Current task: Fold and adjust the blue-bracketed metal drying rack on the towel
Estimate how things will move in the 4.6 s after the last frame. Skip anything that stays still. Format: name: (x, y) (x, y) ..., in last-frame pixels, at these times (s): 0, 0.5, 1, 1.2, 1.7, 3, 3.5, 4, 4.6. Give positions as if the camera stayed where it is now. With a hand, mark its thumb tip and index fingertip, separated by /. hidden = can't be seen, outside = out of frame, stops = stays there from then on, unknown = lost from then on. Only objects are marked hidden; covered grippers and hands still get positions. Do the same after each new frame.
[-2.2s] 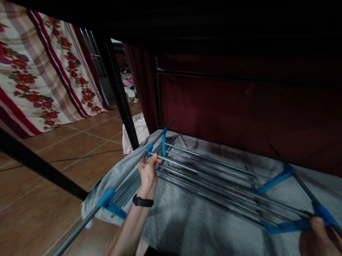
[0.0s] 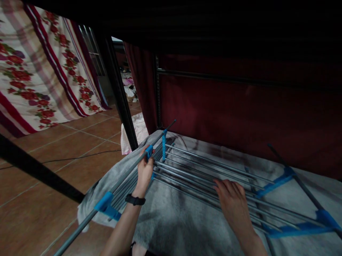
silver metal rod: (216, 186) (215, 179) stops

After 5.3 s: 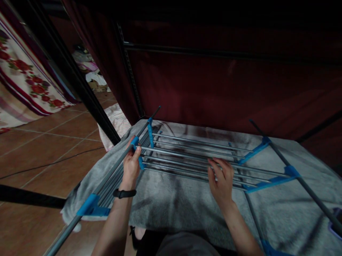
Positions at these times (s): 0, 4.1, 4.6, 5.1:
metal rack with blue brackets: (190, 164) (196, 160) (193, 163) (198, 159)
right hand: (210, 170)/(208, 162) (323, 229)/(329, 250) (322, 229)/(328, 250) (321, 228)/(321, 250)

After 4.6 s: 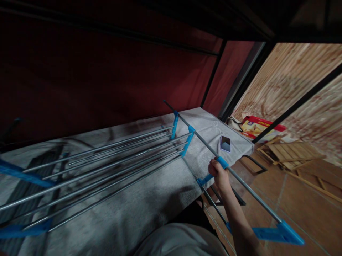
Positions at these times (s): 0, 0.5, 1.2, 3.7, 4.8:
metal rack with blue brackets: (128, 171) (132, 164) (137, 157) (126, 174) (126, 174)

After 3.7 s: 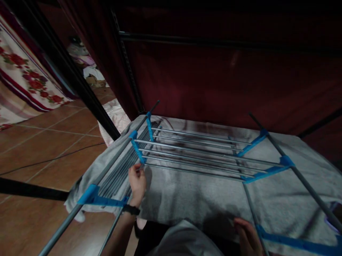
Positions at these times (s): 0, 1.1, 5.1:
left hand: (141, 170)/(141, 166) (144, 166)/(144, 165) (169, 178)/(173, 177)

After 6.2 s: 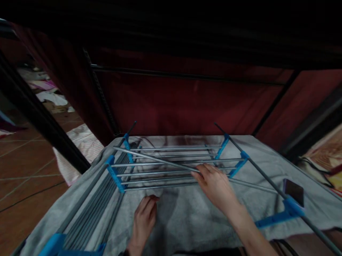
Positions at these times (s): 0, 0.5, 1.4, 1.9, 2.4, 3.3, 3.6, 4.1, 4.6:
silver metal rod: (192, 170) (157, 145) (168, 141) (171, 141) stops
left hand: (154, 203)/(161, 201) (180, 145)/(182, 139) (181, 141)/(179, 141) stops
right hand: (194, 172)/(195, 173) (182, 143)/(182, 143) (224, 137)/(223, 136) (225, 136)/(225, 138) (225, 136)/(223, 138) (226, 136)/(225, 137) (226, 137)/(225, 138) (226, 137)/(225, 138) (222, 139)/(222, 140)

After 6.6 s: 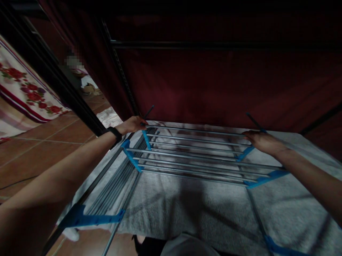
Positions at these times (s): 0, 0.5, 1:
left hand: (149, 129)/(148, 127) (146, 128)/(148, 129) (149, 126)/(146, 115)

